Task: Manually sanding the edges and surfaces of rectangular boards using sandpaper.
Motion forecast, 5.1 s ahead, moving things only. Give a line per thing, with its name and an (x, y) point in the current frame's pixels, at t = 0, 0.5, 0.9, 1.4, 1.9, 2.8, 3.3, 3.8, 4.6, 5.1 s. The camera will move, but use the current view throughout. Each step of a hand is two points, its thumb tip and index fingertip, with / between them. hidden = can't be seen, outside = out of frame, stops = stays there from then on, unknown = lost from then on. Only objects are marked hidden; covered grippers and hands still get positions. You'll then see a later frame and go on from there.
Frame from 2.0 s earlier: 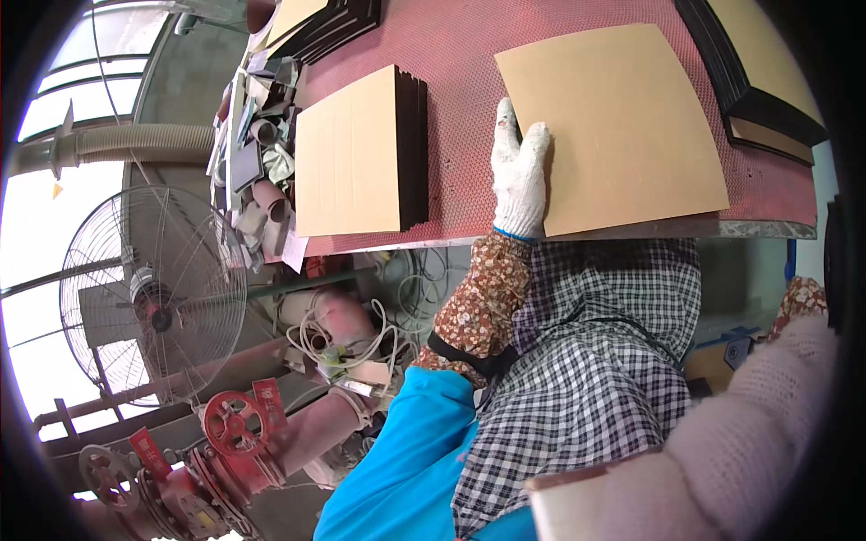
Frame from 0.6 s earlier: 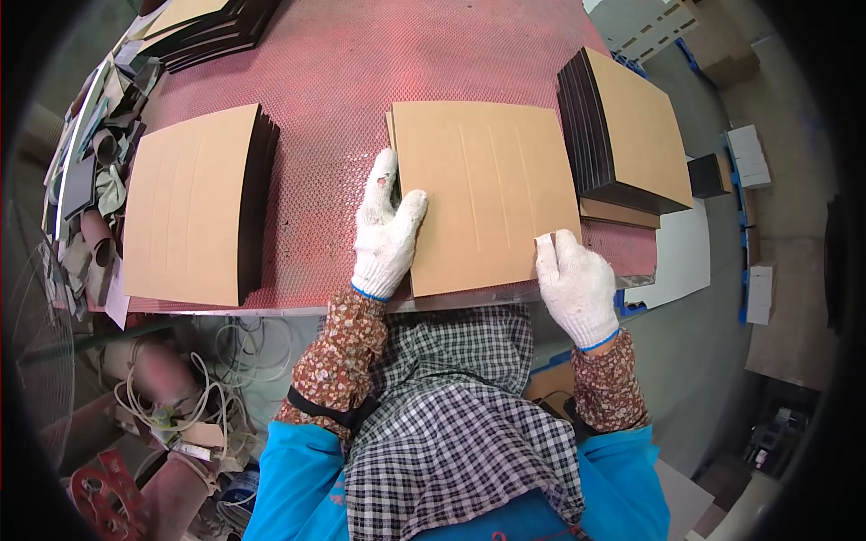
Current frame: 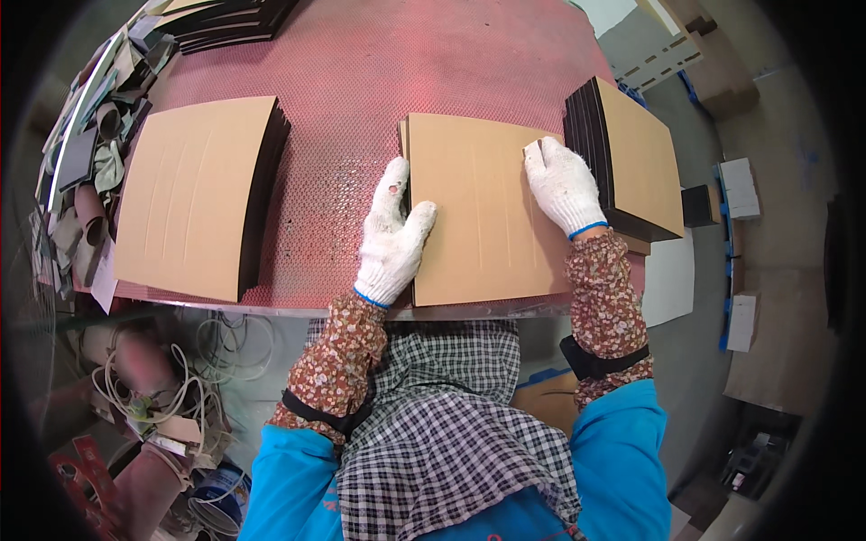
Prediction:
small white sanding block: (533, 147) (546, 277) (527, 268) (515, 143) (526, 251) (495, 150) (499, 204) (552, 233) (464, 241) (252, 276)
tan grooved rectangular board: (490, 207) (490, 207) (490, 207) (490, 207) (490, 207) (490, 207) (490, 207) (490, 207) (368, 194) (189, 204)
right hand: (528, 153)/(537, 157) (543, 280)/(548, 285) (525, 273)/(528, 274) (514, 158)/(520, 152) (522, 258)/(528, 260) (494, 164)/(500, 160) (499, 219)/(506, 214) (553, 232)/(562, 237) (477, 231)/(462, 231) (249, 266)/(250, 256)

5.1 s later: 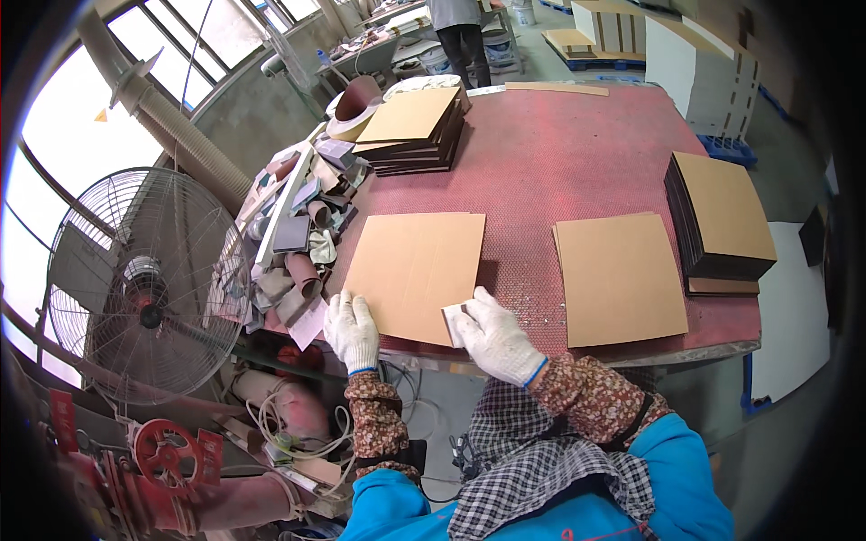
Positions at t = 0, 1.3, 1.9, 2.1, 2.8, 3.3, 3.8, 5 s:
small white sanding block: (456, 325) (661, 324) (646, 235) (648, 238) (646, 325) (631, 235) (646, 332) (620, 249)
left hand: (358, 300)/(344, 292) (582, 279)/(559, 254) (580, 284)/(556, 257) (580, 282)/(557, 256) (584, 281)/(559, 255) (584, 283)/(560, 256) (584, 279)/(560, 254) (589, 276)/(565, 251)
right hand: (456, 315)/(455, 313) (661, 326)/(669, 331) (643, 237)/(653, 243) (645, 239)/(655, 245) (644, 331)/(650, 333) (631, 243)/(636, 240) (643, 333)/(653, 339) (614, 245)/(627, 256)

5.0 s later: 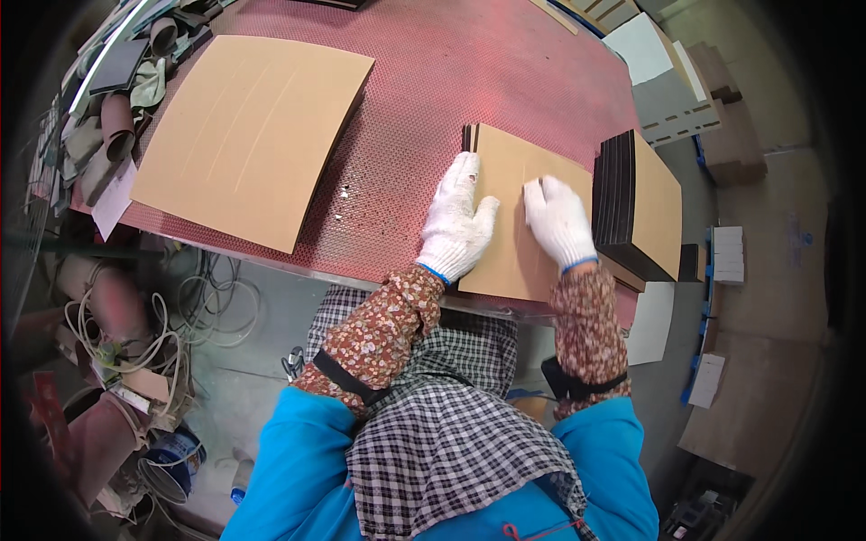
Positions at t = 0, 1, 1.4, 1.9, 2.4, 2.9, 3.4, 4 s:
small white sanding block: (533, 185) (564, 272) (414, 254) (298, 232) (554, 278) (551, 274) (555, 198) (553, 261)
tan grooved rectangular board: (526, 214) (518, 214) (329, 154) (255, 128) stops
left hand: (489, 200)/(468, 159) (444, 210)/(429, 182) (209, 168)/(195, 163) (185, 158)/(164, 144) (478, 199)/(457, 145) (475, 207)/(453, 157) stops
right hand: (531, 179)/(535, 195) (576, 265)/(564, 268) (435, 235)/(425, 234) (308, 215)/(309, 203) (553, 278)/(555, 283) (550, 277)/(556, 283) (550, 205)/(556, 208) (552, 264)/(556, 269)

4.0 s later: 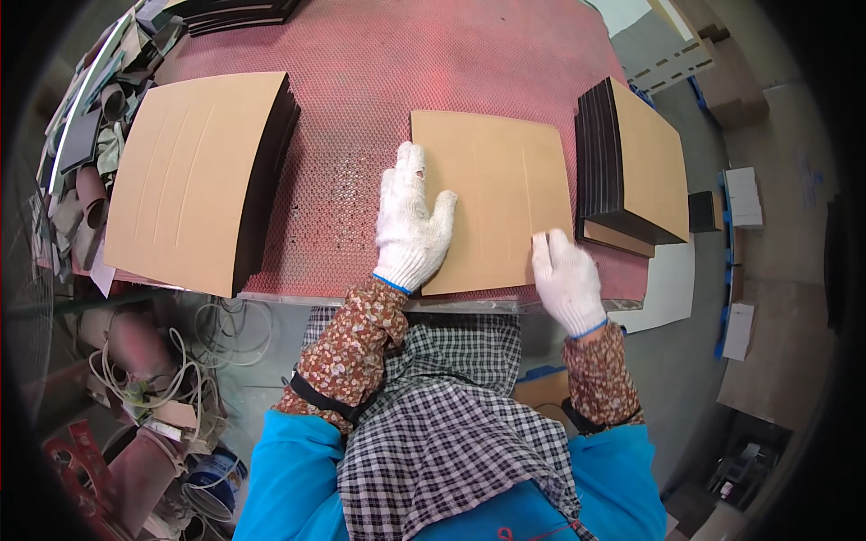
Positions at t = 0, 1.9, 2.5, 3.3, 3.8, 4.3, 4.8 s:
small white sanding block: (541, 238) (499, 259) (490, 139) (492, 144) (497, 206) (549, 235) (544, 241)
tan grooved rectangular board: (494, 200) (494, 200) (494, 200) (494, 200) (494, 200) (494, 200) (473, 183)
left hand: (443, 197)/(411, 151) (449, 194)/(418, 147) (456, 199)/(421, 151) (454, 196)/(418, 148) (455, 195)/(421, 148) (443, 209)/(415, 167) (401, 199)/(367, 163)
right hand: (540, 242)/(547, 246) (497, 270)/(503, 264) (484, 147)/(495, 152) (486, 156)/(498, 158) (493, 210)/(506, 217) (548, 236)/(554, 236) (556, 229)/(540, 234)

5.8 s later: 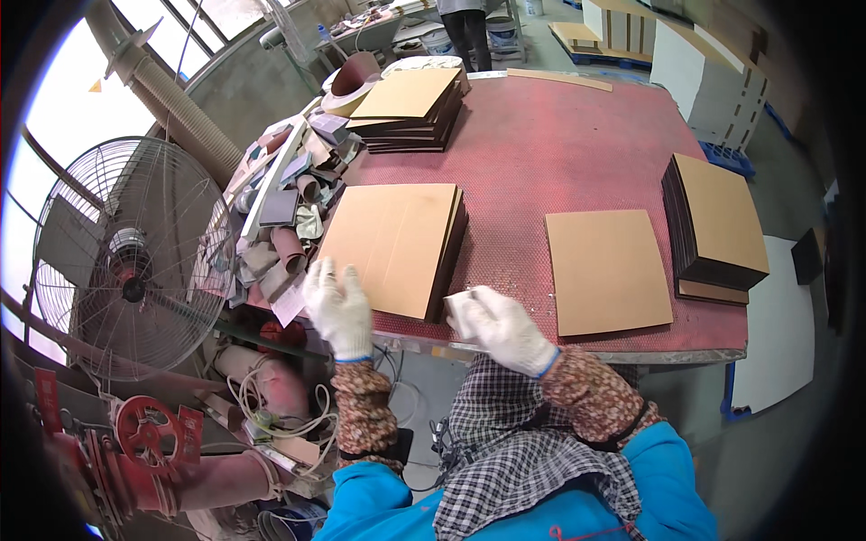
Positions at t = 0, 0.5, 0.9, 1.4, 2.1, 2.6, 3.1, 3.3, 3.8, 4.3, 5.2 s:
small white sanding block: (457, 311) (650, 321) (642, 309) (635, 269) (636, 265) (629, 310) (614, 237) (611, 226) (625, 319) (613, 303) (600, 233)
left hand: (345, 270)/(328, 261) (569, 274)/(544, 243) unknown
right hand: (466, 304)/(464, 312) (648, 322)/(655, 330) (640, 309)/(650, 317) (630, 277)/(639, 279) (632, 269)/(641, 271) (627, 313)/(633, 316) (613, 248)/(618, 243) (613, 231)/(616, 230) (622, 320)/(629, 326) (610, 310)/(615, 312) (596, 238)/(606, 241)

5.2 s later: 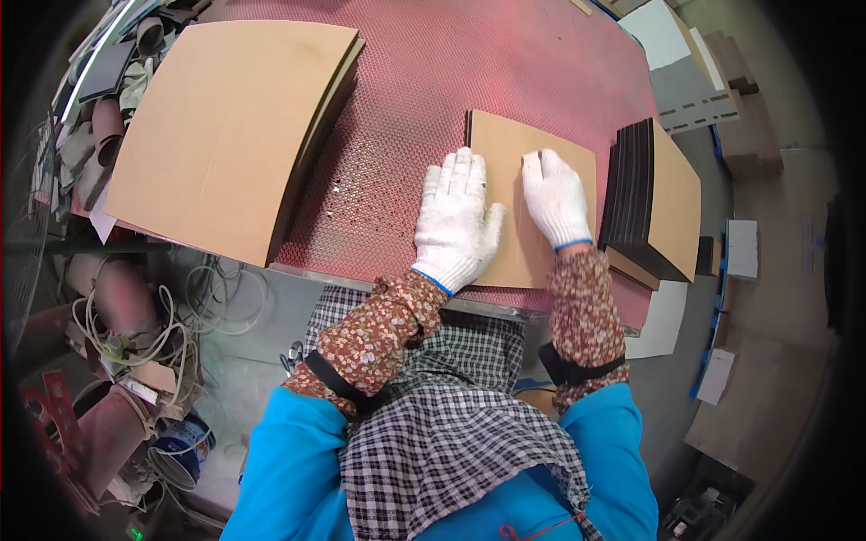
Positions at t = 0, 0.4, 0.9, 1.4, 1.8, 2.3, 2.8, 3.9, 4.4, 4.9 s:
small white sanding block: (532, 158) (525, 176) (533, 252) (561, 256) (495, 254) (272, 272) (424, 242) (557, 213) (559, 158) (556, 264)
tan grooved rectangular board: (528, 202) (528, 202) (528, 202) (523, 202) (426, 158) (222, 125) stops
right hand: (527, 163)/(535, 169) (523, 175)/(529, 185) (533, 263)/(536, 260) (573, 247)/(567, 255) (518, 243)/(498, 246) (275, 271)/(270, 243) (420, 254)/(421, 241) (556, 214)/(560, 221) (556, 159)/(562, 163) (553, 265)/(559, 272)

